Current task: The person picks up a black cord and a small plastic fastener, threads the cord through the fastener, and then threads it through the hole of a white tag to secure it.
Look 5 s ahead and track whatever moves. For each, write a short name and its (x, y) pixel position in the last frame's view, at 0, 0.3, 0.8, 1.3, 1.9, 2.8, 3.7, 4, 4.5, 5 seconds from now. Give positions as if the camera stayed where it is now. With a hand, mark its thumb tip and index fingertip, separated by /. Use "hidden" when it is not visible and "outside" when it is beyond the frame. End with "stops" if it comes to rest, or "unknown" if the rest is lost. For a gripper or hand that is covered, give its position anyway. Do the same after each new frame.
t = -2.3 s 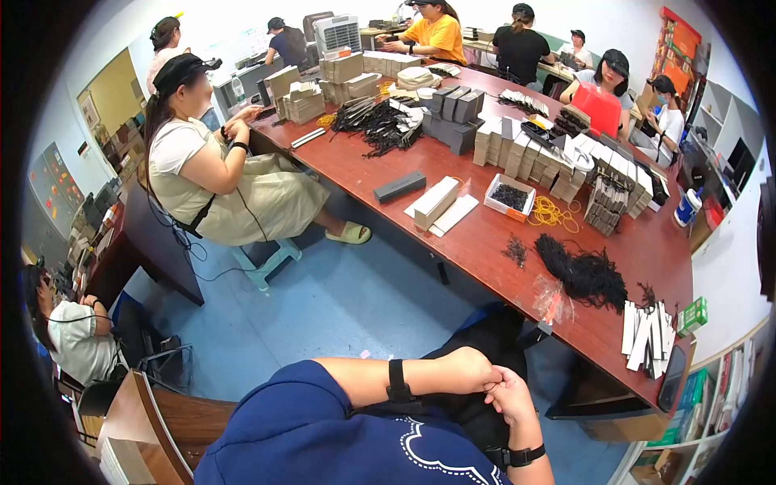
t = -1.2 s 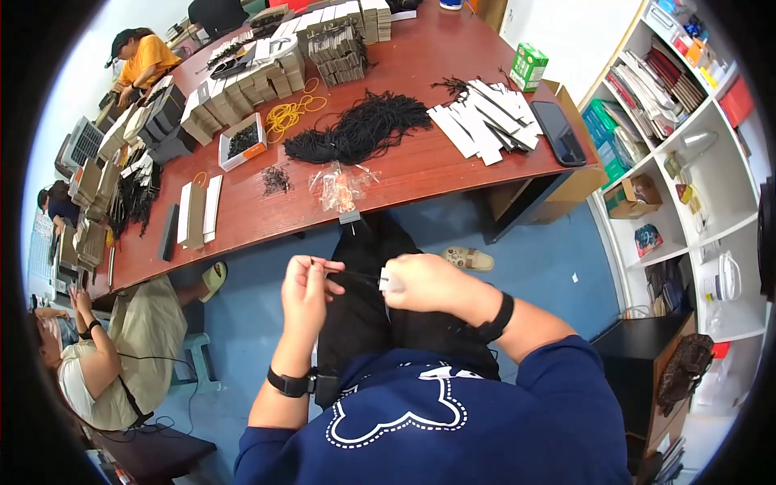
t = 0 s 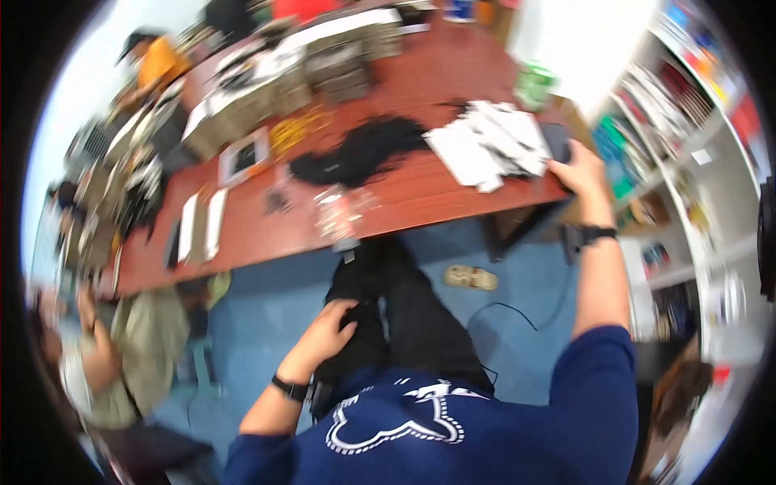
white paper tag: hidden hidden hidden (216, 210) (358, 285) (345, 263) stops
thin black cord: hidden hidden hidden hidden hidden hidden (345, 237) (348, 243) (344, 252) (311, 265)
left hand: (353, 325)/(354, 305) (252, 263)/(253, 252) (218, 233)/(214, 226) (218, 227)/(208, 215) (359, 290)/(360, 283) (323, 285)/(323, 277) (338, 246)/(356, 232) (292, 234)/(305, 235) (252, 252)/(263, 250) (217, 271)/(225, 266)
right hand: (553, 163)/(574, 142) (550, 161)/(571, 138) (511, 196)/(512, 164) (615, 219)/(584, 181) (358, 270)/(359, 263) (371, 181)/(374, 179) (351, 237)/(355, 234) (389, 246)/(389, 237) (429, 233)/(430, 246) (436, 242)/(438, 257)

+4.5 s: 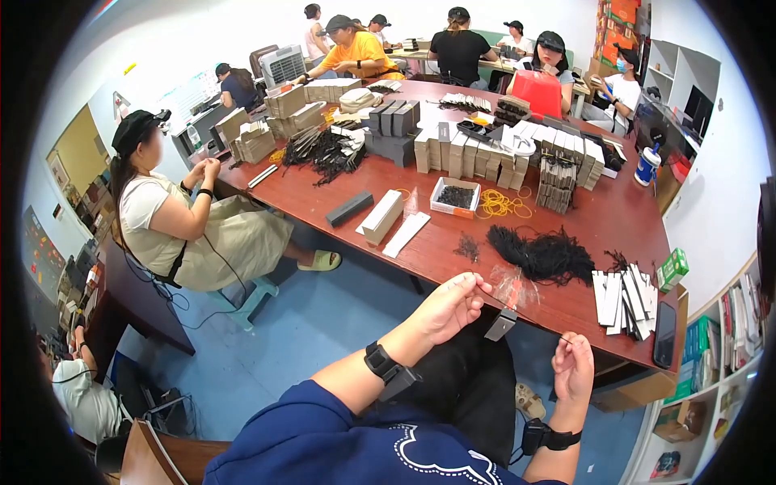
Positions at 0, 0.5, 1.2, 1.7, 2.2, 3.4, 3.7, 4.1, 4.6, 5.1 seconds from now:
thin black cord: (529, 319) (502, 313) (501, 334) (500, 348) (515, 347) (478, 369) (475, 372) (479, 363) (483, 351) (475, 352)
left hand: (469, 275)/(478, 280) (420, 265)/(429, 267) (483, 376)/(502, 353) (456, 347)/(462, 352) (440, 341)/(446, 342) (469, 375)/(477, 366) (468, 373)/(471, 365) (474, 363)/(473, 357) (475, 350)/(485, 336) (471, 344)/(478, 341)
right hand: (579, 339)/(573, 348) (582, 347)/(575, 357) (557, 350)/(551, 358) (591, 348)/(584, 355) (604, 344)/(595, 352) (478, 369)/(486, 362) (476, 369)/(483, 365) (478, 363)/(470, 364) (489, 351)/(482, 354) (475, 357)/(471, 361)

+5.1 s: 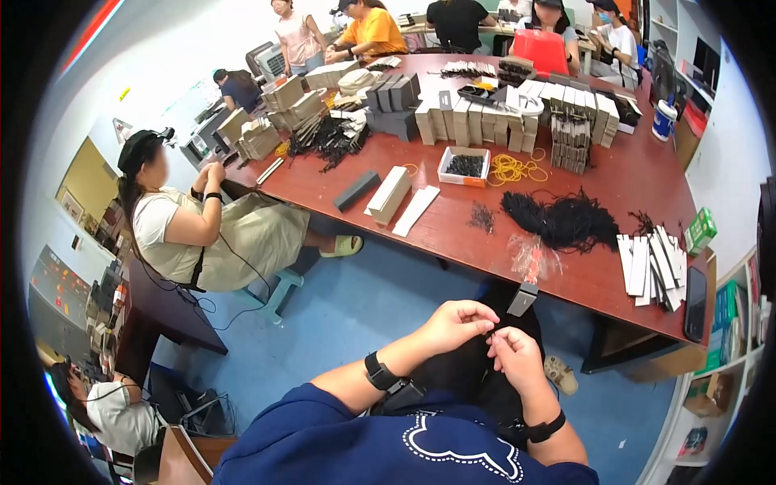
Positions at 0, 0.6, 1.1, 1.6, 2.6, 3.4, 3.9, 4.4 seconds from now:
thin black cord: (493, 332) (495, 339) (502, 332) (509, 326) (510, 334) (500, 337) stops
left hand: (489, 324)/(496, 320) (493, 331)/(494, 330) (498, 335)/(501, 331) (494, 317)/(502, 309) (464, 214)/(460, 211) (491, 334)/(500, 326) (486, 333)/(493, 326) (487, 338)/(492, 333)
right hand: (494, 338)/(489, 342) (494, 347)/(490, 353) (498, 342)/(500, 333) (510, 329)/(510, 330) (509, 335)/(511, 336) (500, 340)/(502, 338) (498, 341)/(501, 341) (499, 346)/(503, 346)

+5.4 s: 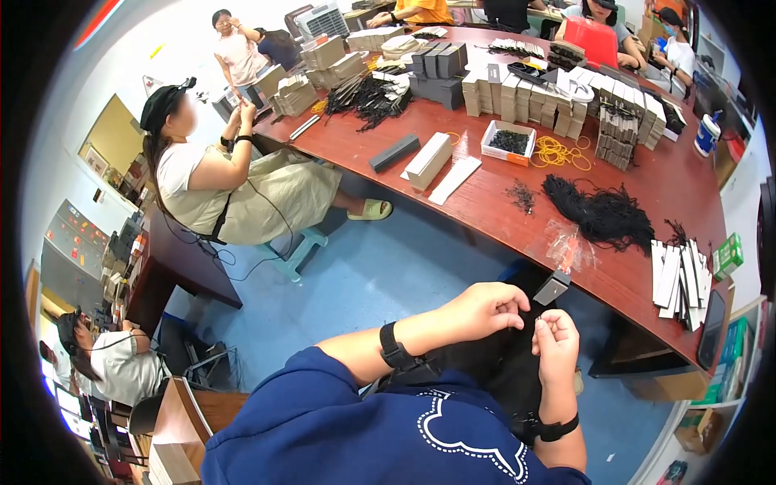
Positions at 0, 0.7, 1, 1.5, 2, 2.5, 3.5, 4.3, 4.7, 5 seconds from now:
small black plastic fastener: hidden hidden (526, 331) (524, 318) (528, 321) hidden hidden hidden hidden (522, 308)
left hand: (521, 327)/(522, 311) (520, 342)/(514, 323) (518, 337)/(518, 332) (518, 322)/(512, 320) (520, 323)/(519, 321) (524, 323)/(531, 317) (517, 330)/(515, 323) (526, 319)/(530, 312) (519, 320)/(521, 315) (521, 318)/(529, 310)
right hand: (538, 320)/(539, 319) (522, 331)/(521, 332) (533, 327)/(532, 329) (527, 328)/(531, 330) (531, 325)/(532, 329) (535, 329)/(536, 329) (519, 331)/(522, 332) (528, 319)/(530, 319) (523, 319)/(524, 319) (526, 317)/(524, 315)

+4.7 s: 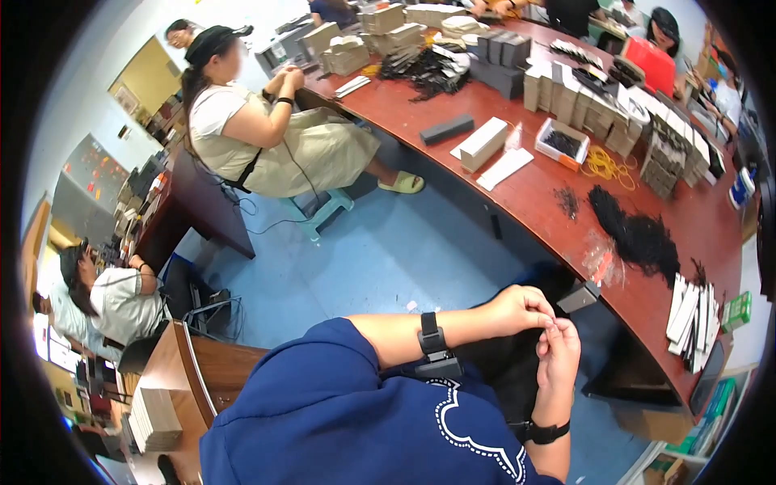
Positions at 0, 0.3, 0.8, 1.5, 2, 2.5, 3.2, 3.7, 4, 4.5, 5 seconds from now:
thin black cord: hidden (554, 314) (549, 321) (533, 341) (527, 345) (520, 348) (537, 325) (538, 329) (534, 329) (540, 329) (544, 318)
small black plastic fastener: hidden (553, 311) (550, 317) (532, 341) hidden hidden hidden (536, 329) (534, 326) (540, 328) (544, 317)
left hand: (548, 322)/(550, 317) (550, 320)/(558, 314) (551, 316)/(556, 316) (527, 352)/(525, 347) (514, 363)/(515, 360) (514, 363)/(512, 363) (529, 327)/(526, 327) (531, 333)/(533, 330) (529, 330)/(528, 326) (531, 331)/(533, 326) (537, 323)/(537, 318)
right hand: (551, 322)/(551, 322) (554, 320)/(553, 318) (548, 326)/(544, 326) (538, 344)/(544, 341) (532, 347)/(534, 341) (525, 358)/(529, 348) (537, 330)/(538, 331) (541, 333)/(546, 331) (538, 338)/(544, 337) (542, 337)/(550, 335) (549, 338)/(549, 326)

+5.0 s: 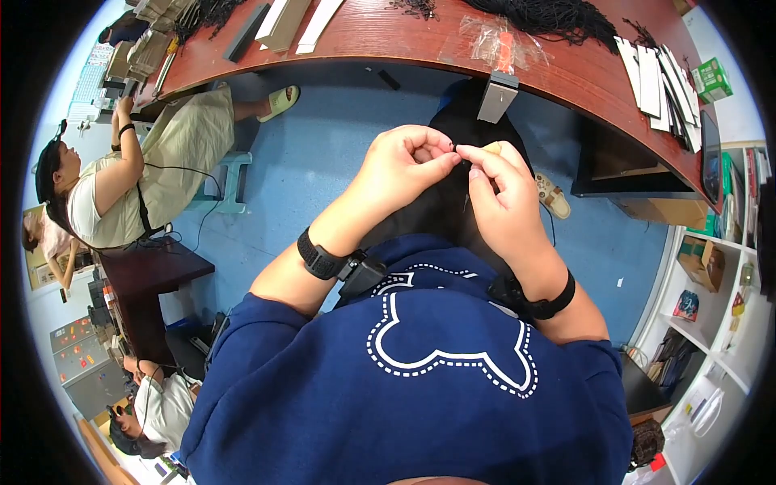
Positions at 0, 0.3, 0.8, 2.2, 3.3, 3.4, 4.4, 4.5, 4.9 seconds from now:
thin black cord: (455, 148) (449, 152) (457, 160) (477, 168) (466, 159) (464, 162) (458, 166) (453, 166) (468, 164)
small black plastic fastener: (453, 147) (448, 152) (456, 159) (472, 167) (461, 157) (461, 158) (457, 165) (452, 164) (467, 163)
left hand: (452, 158)/(449, 152) (449, 160)/(447, 156) (451, 161)/(456, 160) (459, 175)/(457, 163) (451, 149)/(449, 149) (454, 154)/(453, 151) (445, 176)/(446, 166) (444, 174)/(445, 162) (462, 167)/(454, 147)
right hand: (474, 170)/(464, 155) (474, 174)/(460, 161) (465, 168)/(467, 160) (474, 169)/(482, 163) (482, 170)/(479, 153) (479, 171)/(479, 142) (461, 161)/(461, 161) (457, 164)/(458, 161) (472, 165)/(473, 170)

